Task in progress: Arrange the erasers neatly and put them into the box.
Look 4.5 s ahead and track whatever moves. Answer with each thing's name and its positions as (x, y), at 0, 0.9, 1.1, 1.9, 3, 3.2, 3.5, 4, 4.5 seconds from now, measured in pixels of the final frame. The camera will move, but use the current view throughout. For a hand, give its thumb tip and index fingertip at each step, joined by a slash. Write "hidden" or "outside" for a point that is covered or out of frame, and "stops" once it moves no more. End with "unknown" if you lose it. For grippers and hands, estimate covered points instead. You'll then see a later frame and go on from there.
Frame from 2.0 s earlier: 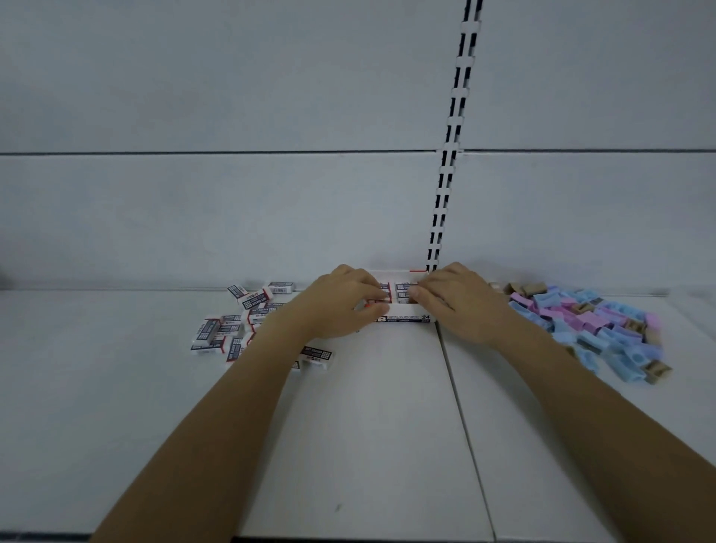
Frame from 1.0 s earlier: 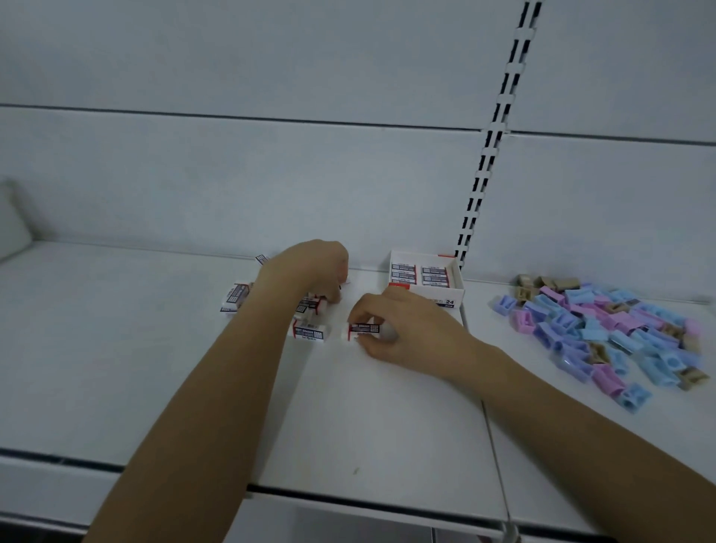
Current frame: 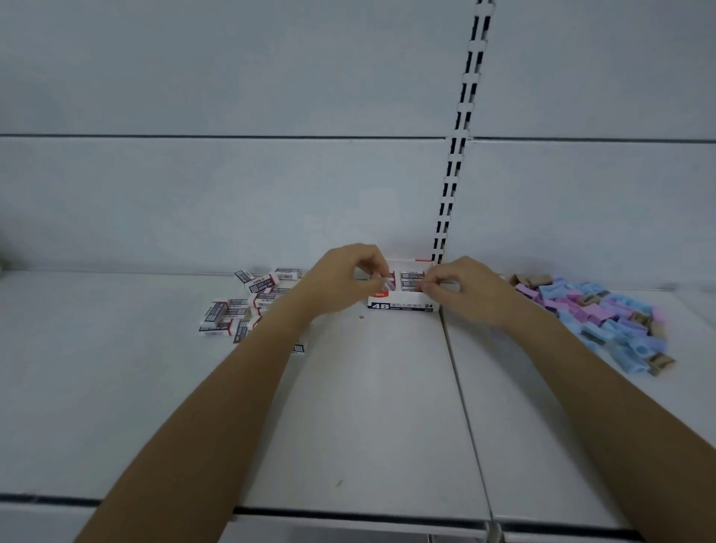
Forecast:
white eraser in printed sleeve: hidden (313, 293) (313, 293) (387, 244) (411, 272) (409, 273) hidden hidden hidden
white eraser in printed sleeve: (243, 277) (243, 277) (258, 271) (319, 247) (393, 271) (391, 271) (384, 273) hidden hidden
white eraser in printed sleeve: hidden hidden (289, 320) (289, 320) (289, 320) (289, 320) (289, 320) (289, 320) (310, 332)
left hand: (380, 281)/(385, 278) (369, 247)/(370, 251) (289, 239)/(295, 237) (323, 245)/(326, 237) (395, 271)/(391, 275) (391, 271)/(392, 267) (374, 258)/(375, 248) (258, 273)/(282, 268) (269, 277)/(293, 278)
right hand: (423, 284)/(418, 293) (391, 286)/(393, 273) (343, 282)/(335, 268) (394, 248)/(392, 240) (411, 271)/(409, 267) (407, 274)/(401, 278) (406, 275)/(401, 271) (311, 323)/(296, 310) (316, 338)/(301, 330)

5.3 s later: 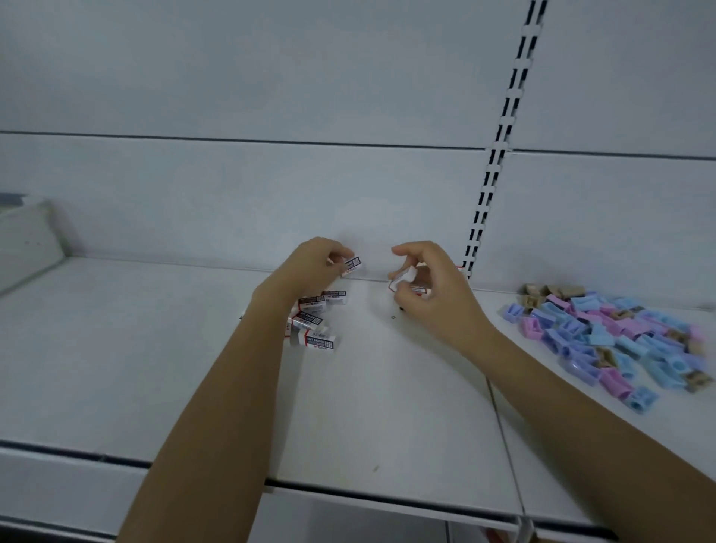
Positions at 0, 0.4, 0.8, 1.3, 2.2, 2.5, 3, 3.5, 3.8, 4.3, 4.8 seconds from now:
white eraser in printed sleeve: (351, 264) (404, 237) (415, 256) (419, 272) (419, 274) (417, 273) hidden hidden hidden hidden hidden
white eraser in printed sleeve: (403, 279) (462, 258) (476, 263) (445, 276) (444, 276) hidden hidden hidden hidden hidden hidden
white eraser in printed sleeve: hidden (296, 287) (296, 287) (296, 287) (296, 287) (299, 288) (304, 290) (359, 258) (409, 269) (422, 280) (420, 280)
white eraser in printed sleeve: (333, 297) (333, 297) (333, 297) (333, 297) (333, 297) (334, 296) (335, 296) (418, 248) (464, 271) (445, 281) (446, 282)
left hand: (343, 260)/(351, 251) (406, 238)/(412, 210) (415, 254)/(404, 246) (424, 269)/(416, 270) (423, 280)/(418, 289) (370, 248)/(379, 246) (291, 286)/(308, 279) (356, 261)/(359, 250) (405, 267)/(408, 264) (419, 277)/(422, 288) (423, 288)/(424, 288)
right hand: (396, 281)/(389, 251) (465, 258)/(469, 235) (477, 261)/(478, 235) (459, 280)/(451, 275) (446, 286)/(444, 290) (435, 290)/(435, 281) (347, 292)/(331, 280) (411, 258)/(399, 243) (465, 274)/(468, 269) (458, 285)/(453, 284) (451, 301)/(448, 290)

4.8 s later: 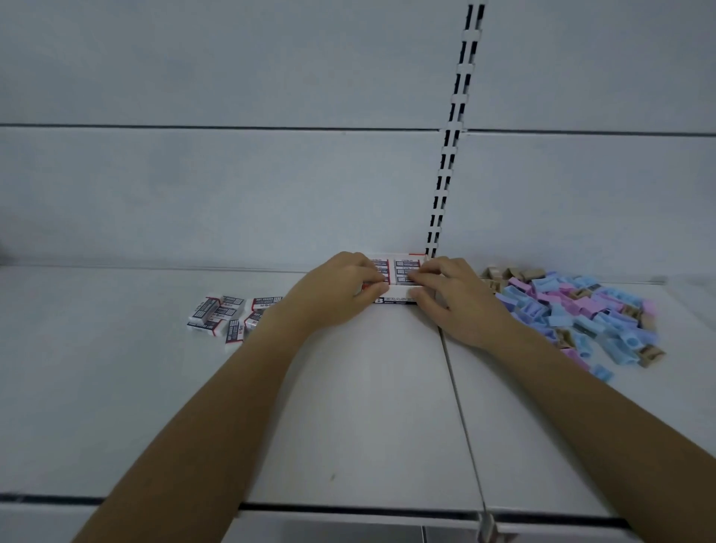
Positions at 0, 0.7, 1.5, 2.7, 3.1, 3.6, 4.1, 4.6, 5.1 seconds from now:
white eraser in printed sleeve: (205, 309) hidden hidden (382, 262) (377, 277) stops
white eraser in printed sleeve: (266, 302) (266, 302) (279, 317) (424, 256) (423, 279) (410, 281) (409, 282) stops
left hand: (384, 279)/(386, 279) (265, 258)/(281, 250) (227, 312)/(233, 295) (395, 266)/(385, 258) (382, 278)/(385, 283) (380, 286)/(389, 282) (380, 283)/(383, 282) (374, 289)/(374, 286) (375, 282)/(376, 278)
right hand: (413, 291)/(411, 279) (330, 276)/(327, 260) (284, 318)/(270, 310) (431, 255)/(425, 255) (434, 279)/(420, 274) (427, 285)/(413, 280) (429, 292)/(415, 282) (399, 298)/(389, 282) (397, 295)/(388, 281)

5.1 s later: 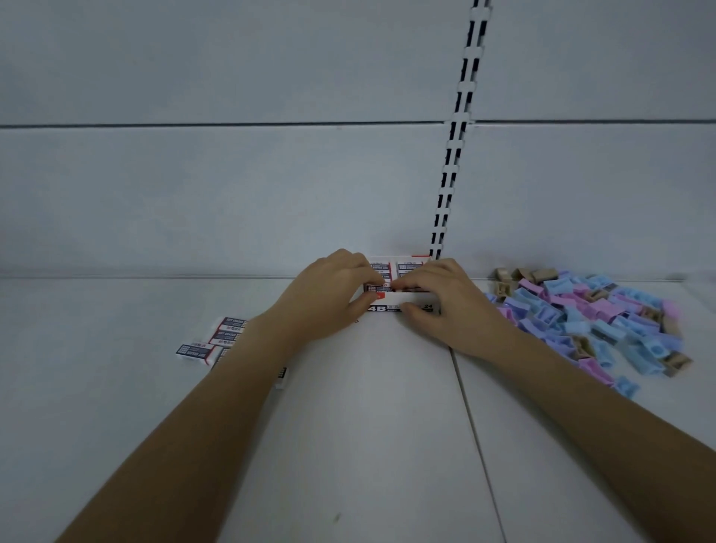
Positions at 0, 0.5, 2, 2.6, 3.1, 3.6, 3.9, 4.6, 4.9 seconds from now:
white eraser in printed sleeve: (234, 322) (234, 322) (234, 322) (245, 327) (364, 237) (391, 259) (386, 265) (377, 263) (377, 263)
white eraser in printed sleeve: hidden hidden (282, 337) (308, 313) (425, 250) (411, 260) (410, 264) stops
left hand: (377, 290)/(378, 283) (384, 285)/(382, 279) (223, 298)/(243, 286) (242, 327)/(257, 316) (367, 246)/(361, 235) (378, 260)/(388, 259) (377, 257)/(385, 258) (341, 254)/(356, 247) (219, 323)/(248, 306)
right hand: (401, 302)/(390, 286) (398, 297)/(390, 280) (295, 320)/(278, 300) (310, 328)/(275, 305) (414, 251)/(421, 246) (429, 266)/(417, 260) (428, 265)/(414, 263) (393, 276)/(392, 260) (283, 356)/(265, 321)

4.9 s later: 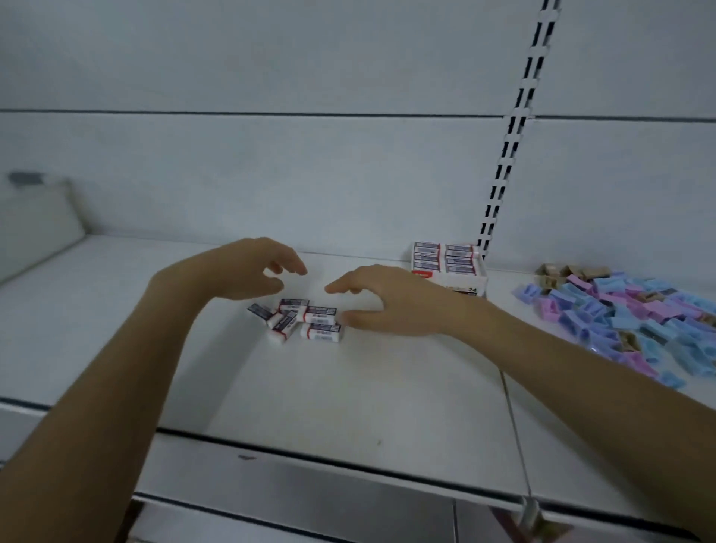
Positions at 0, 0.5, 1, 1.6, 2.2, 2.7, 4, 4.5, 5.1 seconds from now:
white eraser in printed sleeve: (262, 312) (284, 312) (389, 237) (427, 249) stops
white eraser in printed sleeve: (320, 315) (345, 305) (477, 223) (456, 253) stops
white eraser in printed sleeve: (293, 305) (293, 305) (293, 305) (293, 305) (293, 305) (293, 305) (430, 259) stops
white eraser in printed sleeve: hidden hidden (341, 320) (341, 320) (341, 320) (341, 320) (458, 263) stops
left hand: (284, 283)/(308, 273) (290, 319)/(306, 302) (392, 238)/(392, 235) (424, 245)/(427, 243) (395, 243)/(404, 237) (312, 299)/(324, 284) (429, 258)/(433, 259) (434, 281)/(436, 259) (427, 278)/(435, 258)
right hand: (337, 314)/(323, 285) (337, 314)/(326, 306) (464, 227)/(470, 221) (464, 259)/(459, 259) (446, 264)/(444, 260) (360, 332)/(348, 313) (474, 266)/(462, 259) (461, 271)/(455, 256) (441, 293)/(456, 245)

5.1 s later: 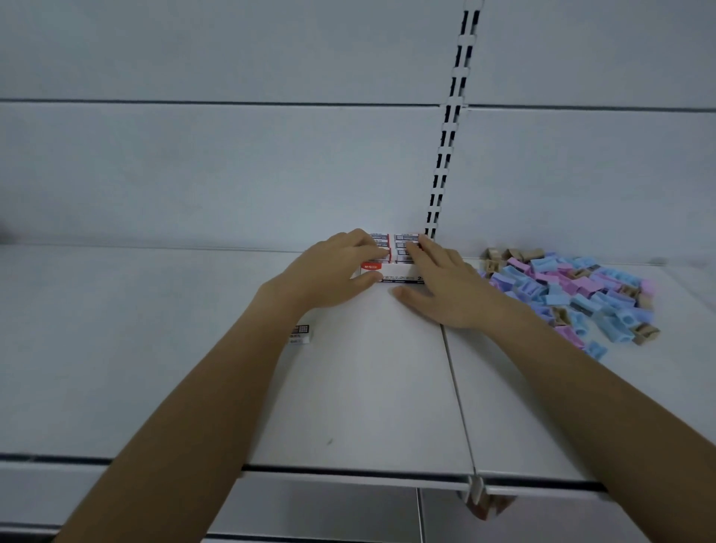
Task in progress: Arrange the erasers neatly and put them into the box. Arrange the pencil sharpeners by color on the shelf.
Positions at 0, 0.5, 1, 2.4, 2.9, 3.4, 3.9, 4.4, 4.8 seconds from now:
white eraser in printed sleeve: hidden (255, 336) (264, 316) (378, 259) hidden hidden hidden hidden hidden
white eraser in printed sleeve: (300, 333) (300, 333) (339, 283) (410, 259) hidden hidden hidden hidden hidden
purple pencil sharpener: hidden hidden hidden hidden hidden hidden (570, 273) (588, 275) (588, 273)
pastel pencil sharpener: hidden hidden hidden hidden hidden hidden hidden (519, 266) (533, 264)
left hand: (378, 270)/(386, 250) (268, 325)/(276, 300) (273, 322)/(271, 311) (383, 254)/(388, 255) (443, 246)/(454, 240) (492, 289)/(507, 272) (482, 281)/(489, 262) (520, 270)/(537, 243) (539, 261)/(534, 251)
right hand: (392, 285)/(406, 236) (309, 322)/(300, 296) (332, 297)/(308, 272) (420, 267)/(413, 258) (489, 235)/(474, 229) (531, 297)/(511, 276) (570, 287)/(556, 268) (586, 286)/(598, 270) (585, 284)/(590, 270)

